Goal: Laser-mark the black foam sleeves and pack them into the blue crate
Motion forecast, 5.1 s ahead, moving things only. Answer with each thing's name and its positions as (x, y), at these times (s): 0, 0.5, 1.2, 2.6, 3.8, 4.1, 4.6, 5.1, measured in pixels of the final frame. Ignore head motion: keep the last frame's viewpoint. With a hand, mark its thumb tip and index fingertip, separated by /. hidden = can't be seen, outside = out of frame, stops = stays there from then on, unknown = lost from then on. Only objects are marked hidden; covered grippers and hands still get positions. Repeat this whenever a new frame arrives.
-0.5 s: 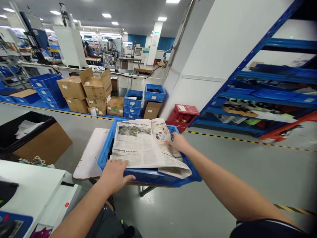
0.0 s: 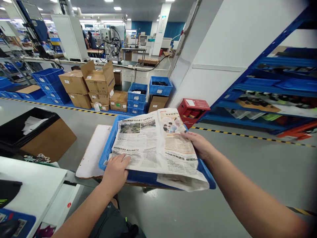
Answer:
newspaper sheet: (156, 147) (155, 151) (153, 156) (158, 151) (158, 139) (156, 139) (150, 142) (154, 146)
left hand: (123, 167)/(130, 158) (118, 169)/(127, 166) (128, 174)/(134, 162) (122, 155)/(129, 147) (126, 151)/(131, 147) (128, 151)/(131, 150) (126, 159)/(123, 148) (112, 159)/(117, 163)
right hand: (179, 132)/(174, 135) (172, 136)/(173, 132) (189, 143)/(188, 146) (176, 177)/(160, 158) (175, 163)/(179, 168) (180, 160)/(183, 166) (191, 159)/(191, 164) (188, 167)/(190, 174)

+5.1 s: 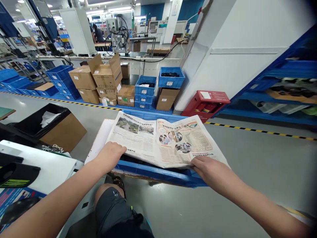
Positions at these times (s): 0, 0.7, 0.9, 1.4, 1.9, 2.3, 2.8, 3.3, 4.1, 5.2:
newspaper sheet: (158, 141) (159, 143) (157, 143) (157, 142) (156, 142) (155, 142) (150, 142) (151, 145) (153, 144) (100, 165)
left hand: (115, 153)/(120, 156) (128, 151)/(122, 158) (139, 141)/(131, 128) (143, 141)/(129, 125) (141, 142)/(128, 126) (139, 141)/(130, 128) (137, 166)/(129, 136) (137, 168)/(129, 137) (140, 155)/(128, 137) outside
right hand: (195, 164)/(196, 171) (176, 148)/(176, 148) (160, 137)/(163, 125) (176, 135)/(186, 127) (176, 129)/(180, 131) (187, 168)/(191, 158) (190, 176)/(190, 155) (150, 133)/(155, 122) (166, 132)/(177, 124) unknown

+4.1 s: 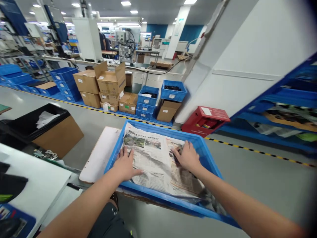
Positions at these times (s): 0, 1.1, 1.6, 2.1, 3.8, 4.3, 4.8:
newspaper sheet: (161, 162) (101, 185) hidden hidden hidden hidden hidden
black foam sleeve with green stripes: (11, 187) (11, 187) (11, 187) (8, 207) hidden hidden hidden
left hand: (145, 173)/(132, 149) outside unknown

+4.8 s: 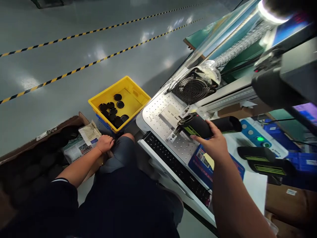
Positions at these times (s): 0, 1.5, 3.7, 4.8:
black foam sleeve with green stripes: (197, 126) (202, 124) (203, 118) outside
right hand: (191, 134)/(203, 120) (162, 167)/(167, 158) (204, 128)/(218, 115) outside

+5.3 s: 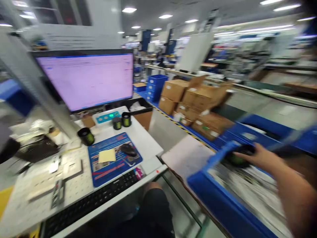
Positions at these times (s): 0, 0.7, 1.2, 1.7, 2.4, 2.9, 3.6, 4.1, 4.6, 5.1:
black foam sleeve with green stripes: (86, 136) (86, 136) (88, 145) (71, 170) (71, 172) (67, 175) stops

